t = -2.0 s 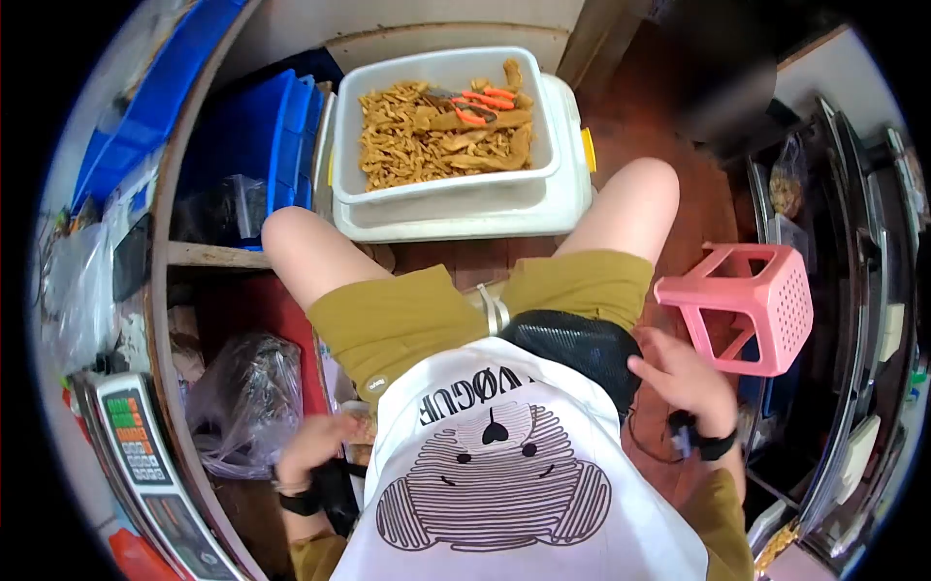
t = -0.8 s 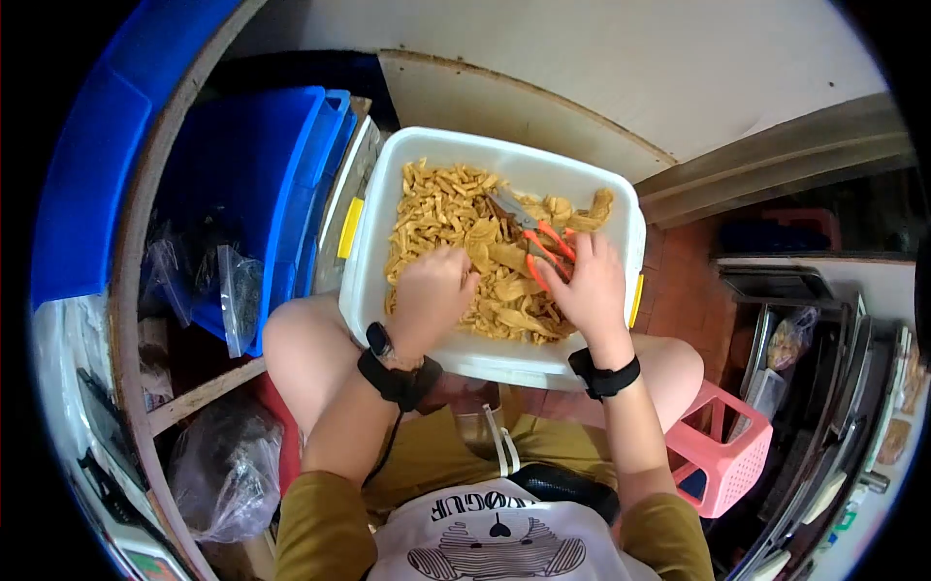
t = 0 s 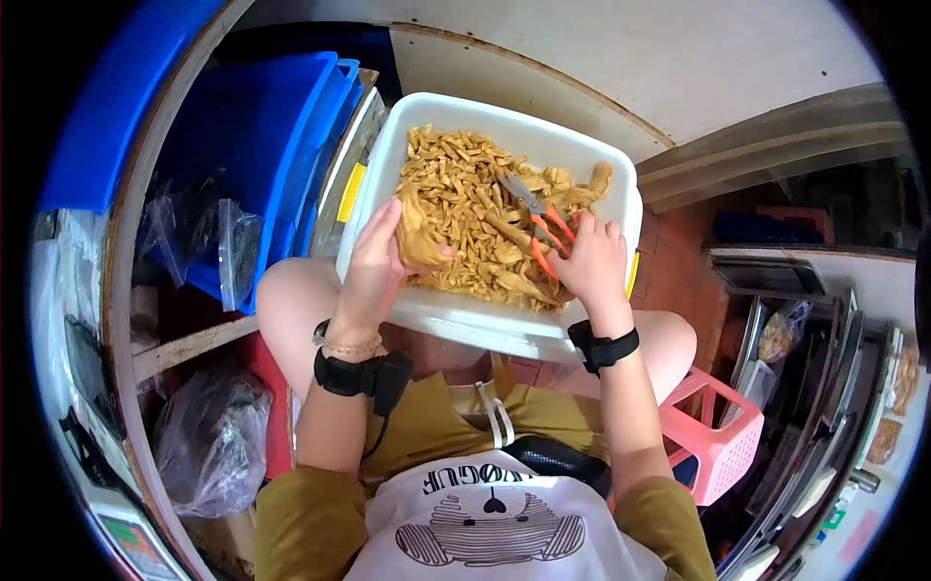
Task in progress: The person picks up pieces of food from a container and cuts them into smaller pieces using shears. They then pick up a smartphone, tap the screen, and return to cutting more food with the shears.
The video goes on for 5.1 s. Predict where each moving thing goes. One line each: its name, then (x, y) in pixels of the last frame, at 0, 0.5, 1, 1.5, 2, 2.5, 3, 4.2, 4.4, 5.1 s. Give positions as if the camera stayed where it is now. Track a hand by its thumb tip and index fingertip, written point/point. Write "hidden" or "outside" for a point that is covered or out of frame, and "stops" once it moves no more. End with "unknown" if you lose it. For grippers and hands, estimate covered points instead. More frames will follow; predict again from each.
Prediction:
orange-handled shears: (541, 222) (553, 266) (586, 273) (538, 272) (592, 259) (549, 272) (534, 314) (515, 325) stops
long tan food strip: (417, 237) (464, 254) (466, 263) (478, 271) (498, 271) (499, 270) (463, 271) (467, 276) (461, 275) (451, 268)
left hand: (394, 198)/(428, 192) (462, 249)/(472, 230) (461, 257)/(468, 254) (464, 264)/(453, 260) (475, 294)/(441, 252) (487, 294)/(494, 281) (465, 282)/(477, 276) (473, 297)/(475, 295) (469, 292)/(466, 292) (462, 283)/(451, 272)
right hand: (558, 245)/(584, 215) (562, 302)/(571, 300) (577, 312)/(628, 288) (493, 320)/(516, 291) (535, 293)/(555, 280) (505, 318)/(544, 291) (515, 359)/(546, 320) (497, 357)/(541, 342) (498, 353)/(538, 342) (501, 347)/(543, 346)

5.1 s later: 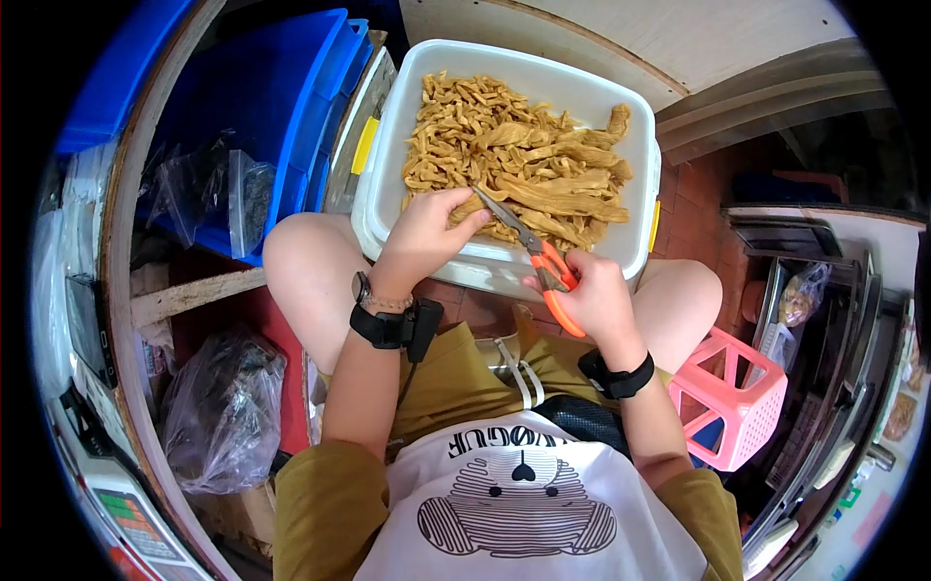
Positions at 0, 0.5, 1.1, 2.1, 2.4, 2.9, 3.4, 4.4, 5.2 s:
long tan food strip: (471, 211) (468, 198) (467, 199) (474, 186) (483, 187) (480, 196) (477, 210) (471, 210) (464, 196)
left hand: (486, 210)/(474, 202) (478, 194)/(473, 180) (474, 191)/(475, 177) (461, 174)/(470, 159) (481, 180)/(492, 175) (481, 184)/(489, 181) (489, 202)/(486, 193) (484, 203)/(475, 193) (456, 179)/(457, 175)
right hand: (530, 279)/(573, 279) (532, 274)/(574, 276) (530, 281)/(568, 280) (525, 289)/(568, 272) (522, 286)/(563, 269) (511, 288)/(559, 270) (518, 287)/(562, 273) (516, 286)/(553, 285) (519, 286)/(558, 284)

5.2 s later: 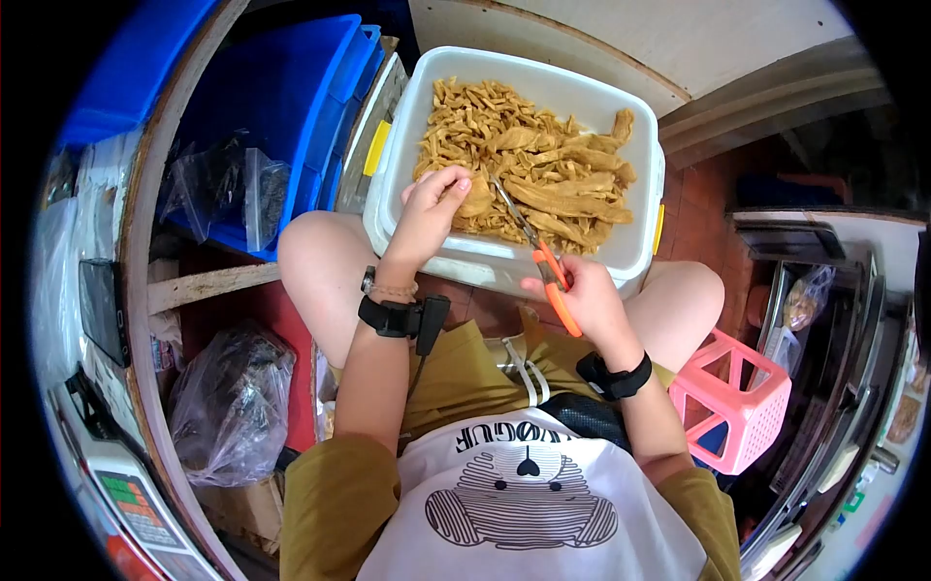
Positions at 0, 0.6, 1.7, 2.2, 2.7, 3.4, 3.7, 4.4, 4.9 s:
long tan food strip: (474, 196) (485, 193) (468, 206) (487, 184) (494, 191) (488, 184) (463, 166) (481, 176) (487, 180)
left hand: (467, 180)/(467, 176) (480, 186)/(493, 169) (492, 213)/(492, 204) (488, 191)/(484, 173) (506, 197)/(503, 183) (487, 180)/(490, 179) (453, 165)/(459, 169) (475, 177)/(488, 174) (492, 185)/(495, 186)
right hand: (526, 283)/(563, 281) (517, 291)/(560, 277) (529, 287)/(578, 276) (532, 275)/(571, 281) (525, 274)/(547, 274) (525, 274)/(563, 285) (516, 286)/(548, 275) (517, 283)/(580, 216) (520, 280)/(576, 210)

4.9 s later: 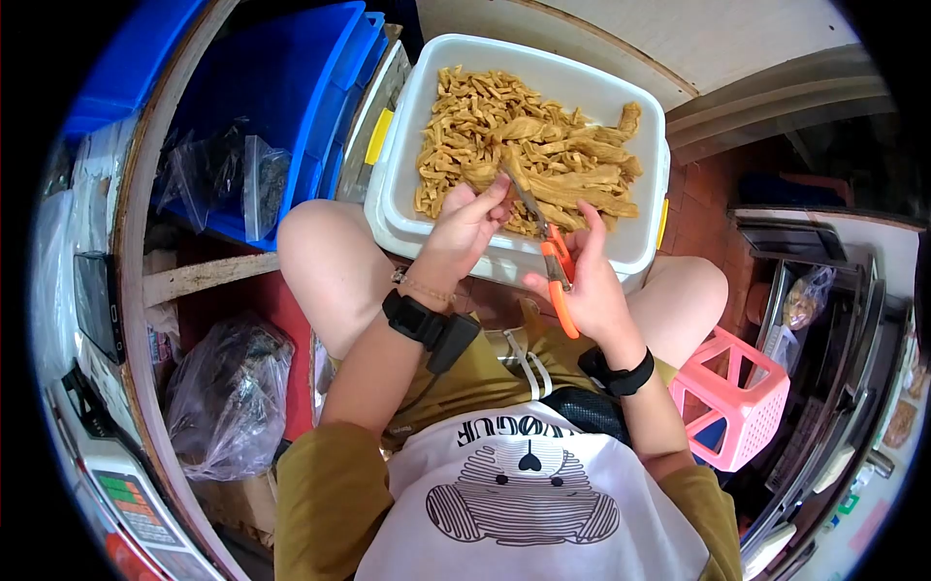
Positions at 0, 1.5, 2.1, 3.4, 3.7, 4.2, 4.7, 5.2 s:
long tan food strip: (495, 170) (474, 159) (489, 169) (498, 188) (477, 164) (486, 164) (487, 171) (492, 186)
left hand: (499, 175)/(502, 177) (474, 162)/(481, 164) (494, 175)/(495, 172) (519, 195)/(516, 186) (486, 168)/(484, 168) (487, 169)/(488, 171) (506, 179)/(511, 167) (512, 198)/(511, 187)
right hand: (526, 272)/(584, 203) (530, 269)/(584, 224) (519, 278)/(575, 220) (528, 261)/(580, 236) (538, 259)/(590, 230) (515, 275)/(574, 224) (527, 269)/(574, 235) (523, 265)/(567, 243)

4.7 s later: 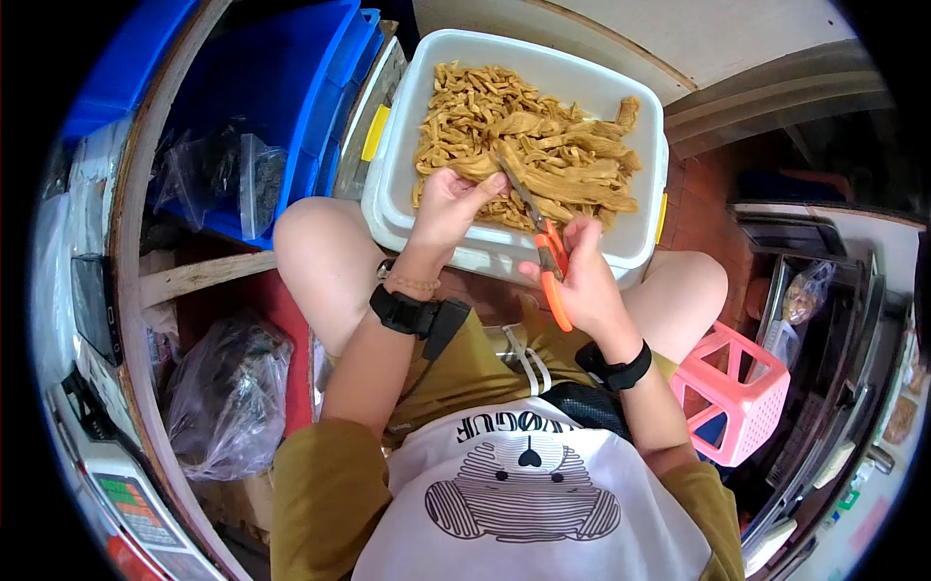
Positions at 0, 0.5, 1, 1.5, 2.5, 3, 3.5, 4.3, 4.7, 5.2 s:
long tan food strip: (484, 166) (489, 181) (471, 159) (469, 156) (491, 176) (506, 176) (487, 158) (484, 159) (495, 169) (482, 155)
left hand: (504, 174)/(508, 162) (510, 193)/(508, 182) (489, 164)/(487, 165) (483, 159)/(477, 154) (507, 181)/(503, 170) (523, 195)/(515, 179) (488, 166)/(486, 154) (485, 161)/(486, 155) (496, 170)/(498, 166) (480, 161)/(477, 145)

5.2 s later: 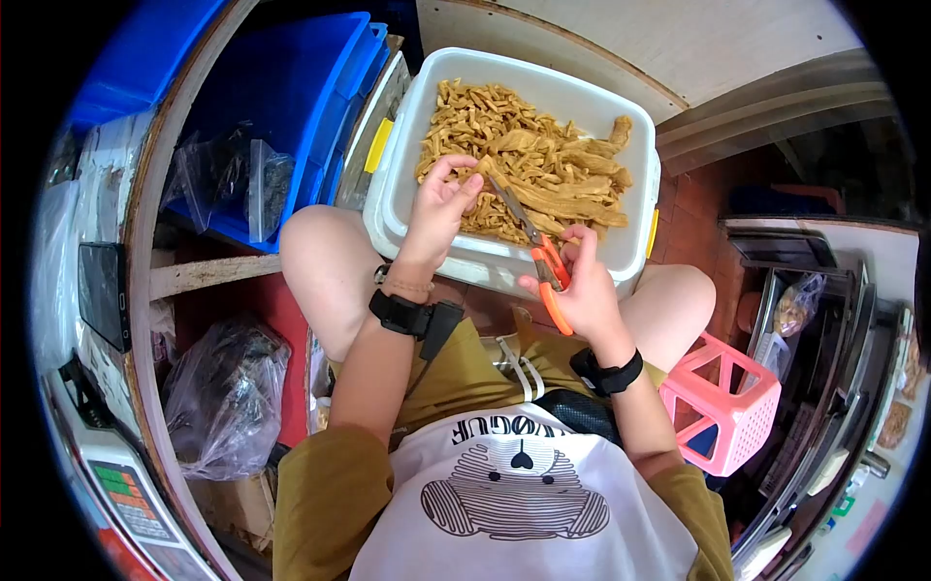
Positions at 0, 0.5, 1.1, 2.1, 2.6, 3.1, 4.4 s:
long tan food strip: (482, 170) (489, 184) (497, 198) (492, 181) (484, 182) (495, 187) (485, 182)
left hand: (480, 175)/(478, 160) (497, 190)/(486, 178) (497, 196)/(493, 188) (498, 183)/(494, 178) (491, 184)/(488, 182) (494, 195)/(494, 188) (483, 186)/(484, 174)
right hand: (526, 275)/(571, 233) (523, 268)/(569, 230) (527, 274)/(568, 243) (524, 273)/(570, 246) (526, 276)/(570, 253) (527, 272)/(574, 248) (536, 281)/(580, 252)

